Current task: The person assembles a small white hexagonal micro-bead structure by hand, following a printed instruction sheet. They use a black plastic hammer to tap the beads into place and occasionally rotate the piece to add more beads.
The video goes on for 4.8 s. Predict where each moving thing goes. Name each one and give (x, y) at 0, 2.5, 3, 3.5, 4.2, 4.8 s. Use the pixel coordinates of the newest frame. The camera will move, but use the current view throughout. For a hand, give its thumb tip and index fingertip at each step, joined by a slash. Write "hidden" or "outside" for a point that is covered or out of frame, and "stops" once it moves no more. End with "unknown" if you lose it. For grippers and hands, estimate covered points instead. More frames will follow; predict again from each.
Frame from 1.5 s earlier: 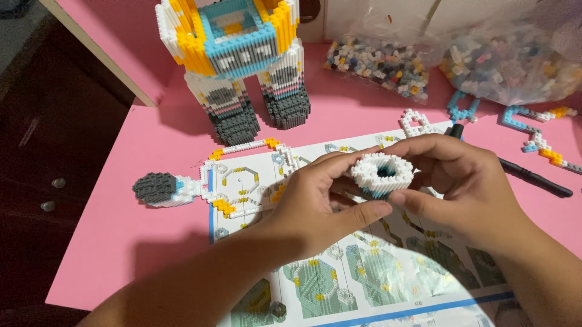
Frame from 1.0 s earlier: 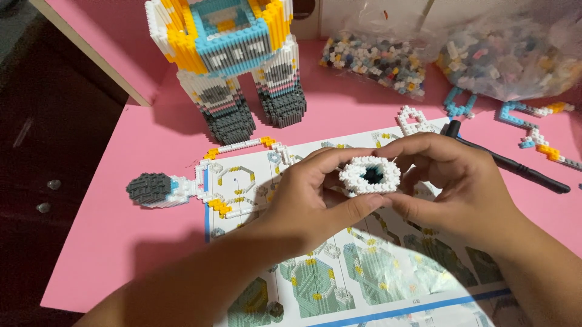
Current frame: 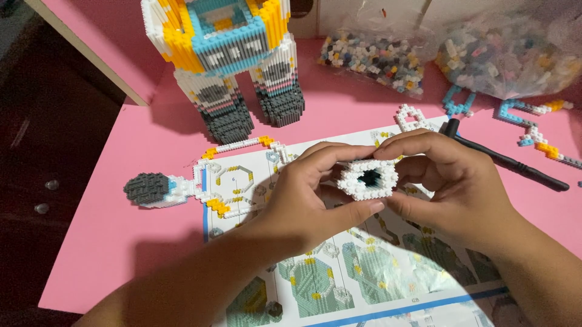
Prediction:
white hollow hexagonal bead structure: (368, 179) (348, 149) (351, 151) (350, 152) (351, 154) (350, 158)
left hand: (379, 205)/(374, 149) (353, 166)/(355, 134) (354, 170)/(359, 138) (355, 174)/(356, 139) (358, 175)/(357, 137) (359, 178)/(359, 140)
right hand: (386, 193)/(381, 157) (464, 247)/(475, 277) (382, 189)/(419, 197) (383, 185)/(395, 181) (391, 178)/(394, 172) (406, 164)/(390, 156)

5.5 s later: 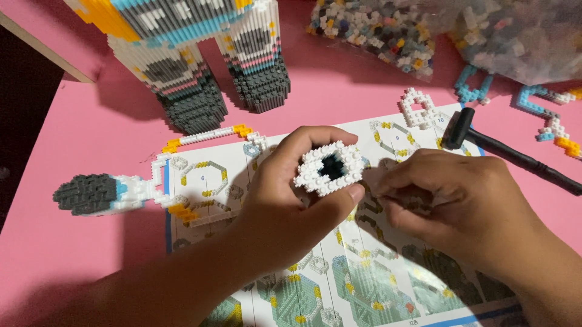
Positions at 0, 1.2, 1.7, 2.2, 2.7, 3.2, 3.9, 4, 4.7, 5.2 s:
white hollow hexagonal bead structure: (330, 168) (341, 184) (350, 199) (351, 200) (357, 224) (354, 227) (354, 226) (354, 225) (357, 219) (352, 191)
black plastic hammer: (514, 156) (514, 156) (514, 156) (514, 156) (514, 156) (514, 156) (514, 156) (514, 156) (514, 156) (503, 147)
left hand: (354, 190)/(356, 150) (363, 209)/(369, 170) (360, 229)/(380, 182) (360, 231)/(381, 184) (360, 254)/(386, 195) (362, 252)/(387, 198) (363, 252)/(382, 201) (363, 253)/(383, 199) (366, 252)/(385, 196) (374, 223)/(390, 184)
right hand: (389, 206)/(378, 191) (407, 203)/(393, 178) (393, 203)/(388, 189) (393, 200)/(389, 191) (377, 251)/(371, 212) (365, 254)/(360, 219) (367, 251)/(362, 221) (368, 249)/(361, 220) (360, 235)/(366, 218) (516, 159)/(532, 129)

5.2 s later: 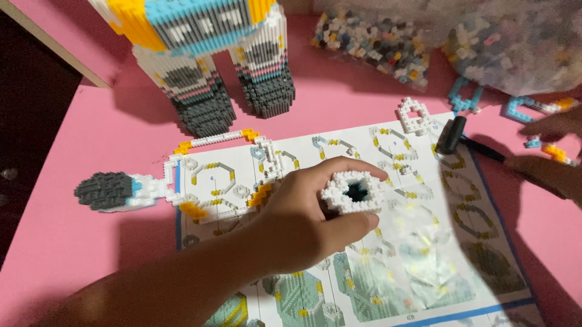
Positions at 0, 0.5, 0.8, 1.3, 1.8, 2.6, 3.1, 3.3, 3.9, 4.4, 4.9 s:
white hollow hexagonal bead structure: (353, 193) (345, 193) (353, 206) (363, 217) (380, 256) (385, 243) stops
black plastic hammer: (496, 156) (483, 148) (564, 142) (424, 183) (512, 96) (443, 191) (483, 208) (484, 213) (465, 211) (512, 228) (446, 195)
left hand: (373, 221)/(388, 187) (386, 227)/(384, 189) (381, 239)/(386, 211) (381, 249)/(389, 223) (397, 299)/(396, 235) (388, 274)/(382, 234) (389, 275)/(384, 229) (389, 275)/(384, 226) (386, 276)/(381, 223) (387, 275)/(384, 234) (385, 277)/(381, 229)
right hand: (508, 168)/(523, 139) (486, 153)/(490, 157) (485, 136)/(496, 121) (439, 154)/(447, 145) (491, 145)/(497, 120) (464, 187)/(450, 175) (479, 194)/(464, 180) (481, 193)/(466, 180) (493, 197)/(473, 183) (478, 202)/(464, 186) (476, 194)/(457, 182)

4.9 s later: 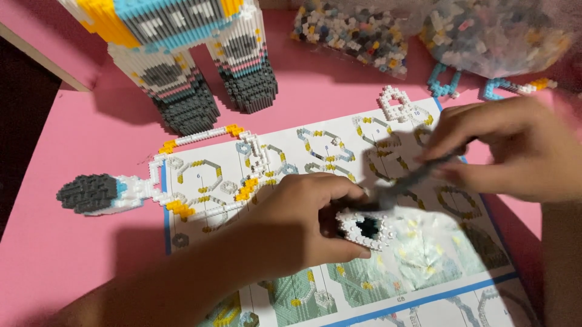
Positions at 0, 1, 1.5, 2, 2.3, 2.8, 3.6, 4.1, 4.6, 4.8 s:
white hollow hexagonal bead structure: (364, 228) (364, 237) (365, 238) (357, 225) (354, 225) (348, 195) (313, 128) (314, 132) (309, 129) (308, 128)
black plastic hammer: (420, 174) (530, 105) (533, 108) (411, 213) (484, 212) (474, 99) (384, 133) (385, 121) stops
left hand: (367, 259)/(363, 214) (362, 272)/(358, 222) (359, 272)/(360, 220) (361, 254)/(353, 218) (358, 253)/(352, 219) (362, 227)/(346, 189) (333, 153)/(318, 108) (334, 154)/(321, 112) (325, 150)/(310, 109) (320, 150)/(308, 104)
right hand: (452, 173)/(434, 162) (492, 96)/(478, 86) (485, 102)/(477, 92) (419, 153)/(410, 149) (437, 134)/(436, 130) (504, 59)/(472, 90) (397, 131)/(401, 121) (352, 202)/(327, 176) (385, 146)/(369, 129) (369, 173)/(353, 148)

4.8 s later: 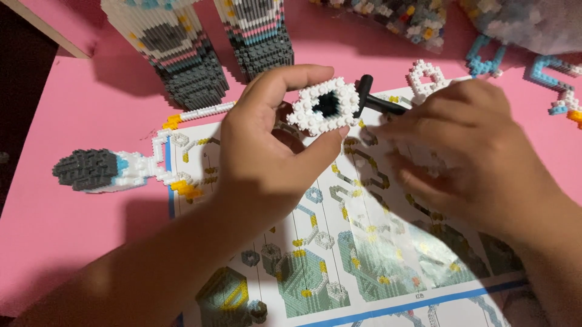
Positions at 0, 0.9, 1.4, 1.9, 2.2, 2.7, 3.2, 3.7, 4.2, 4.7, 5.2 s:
white hollow hexagonal bead structure: (325, 107) (358, 159) (361, 169) (366, 178) (365, 170) (341, 111) (346, 115) (351, 119) (364, 141) (363, 149) (363, 152)
small white bead piece: hidden hidden (400, 136) (400, 136) (401, 135) (402, 129) (402, 129) (403, 131) (417, 129) (388, 146) (383, 149)
left hand: (337, 133)/(327, 79) (372, 185)/(371, 138) (376, 196)/(374, 153) (370, 204)/(379, 160) (373, 198)/(376, 152) (358, 137)/(351, 88) (363, 141)/(357, 95) (365, 145)/(360, 98) (370, 165)/(382, 115) (355, 174)/(384, 123) (354, 176)/(385, 126)
right hand: (389, 160)/(372, 131) (421, 138)/(403, 113) (414, 148)/(424, 144) (417, 158)/(408, 129) (416, 153)/(411, 134) (414, 146)/(411, 131) (418, 143)/(414, 127) (415, 139)/(418, 126) (420, 139)/(430, 121) (389, 151)/(403, 139) (382, 147)/(400, 137)

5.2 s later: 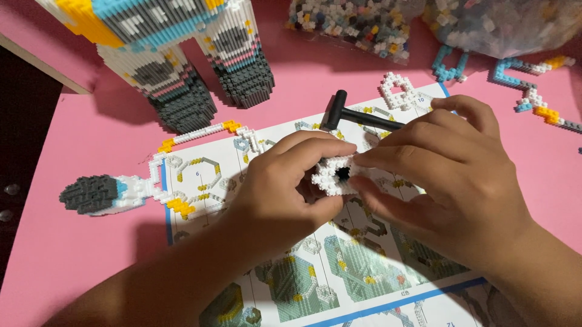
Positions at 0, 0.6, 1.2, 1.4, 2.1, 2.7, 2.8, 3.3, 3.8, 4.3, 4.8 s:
white hollow hexagonal bead structure: (335, 175) (336, 176) (340, 179) (339, 179) (341, 182) (341, 184) (341, 184) (341, 185) (340, 184) (339, 180) (362, 186)
left hand: (329, 198)/(354, 150) (328, 199)/(354, 151) (331, 201)/(358, 155) (331, 202)/(358, 154) (335, 203)/(356, 157) (336, 205)/(355, 156) (335, 206)/(355, 156) (333, 205)/(355, 157) (336, 203)/(352, 156) (354, 210)/(327, 159) (348, 199)/(363, 152)
right hand: (351, 170)/(364, 162) (356, 168)/(363, 161) (360, 169)/(366, 162) (358, 170)/(365, 162) (360, 170)/(365, 164) (361, 172)/(368, 166) (362, 172)/(368, 167) (361, 177)/(366, 165) (359, 179)/(362, 166) (356, 211)/(351, 137) (377, 203)/(351, 147)

